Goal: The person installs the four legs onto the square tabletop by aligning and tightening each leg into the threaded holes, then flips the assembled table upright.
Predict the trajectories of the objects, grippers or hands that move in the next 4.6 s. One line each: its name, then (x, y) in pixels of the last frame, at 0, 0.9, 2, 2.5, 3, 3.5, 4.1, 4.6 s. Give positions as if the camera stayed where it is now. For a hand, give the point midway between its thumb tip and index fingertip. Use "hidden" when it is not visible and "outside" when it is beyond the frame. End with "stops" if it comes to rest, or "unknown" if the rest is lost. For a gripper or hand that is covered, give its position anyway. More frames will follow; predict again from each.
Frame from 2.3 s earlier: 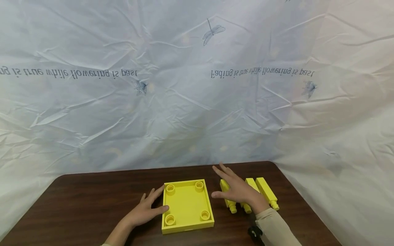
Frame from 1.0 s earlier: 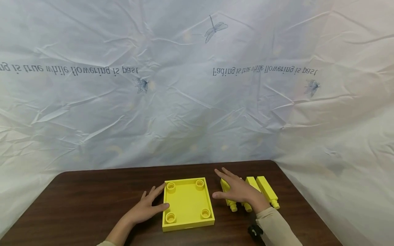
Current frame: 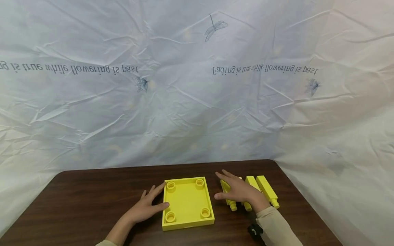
yellow square table leg: (229, 193) (229, 193) (230, 195) (228, 193) (222, 187) (218, 185) (213, 182) (205, 179)
right hand: (217, 186) (220, 192) (223, 194) (220, 189) (215, 179) (212, 178) (207, 177) (199, 175)

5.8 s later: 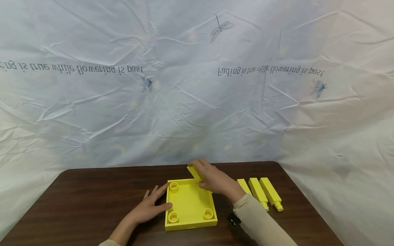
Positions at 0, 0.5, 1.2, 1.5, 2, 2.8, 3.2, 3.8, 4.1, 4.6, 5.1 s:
yellow square table leg: (199, 179) (195, 177) (188, 174) (186, 173) (184, 171) (178, 169) (176, 170) (172, 170) (172, 170) (171, 171) (172, 173)
right hand: (194, 176) (189, 175) (183, 171) (181, 170) (181, 169) (175, 167) (172, 167) (168, 168) (168, 168) (167, 170) (167, 172)

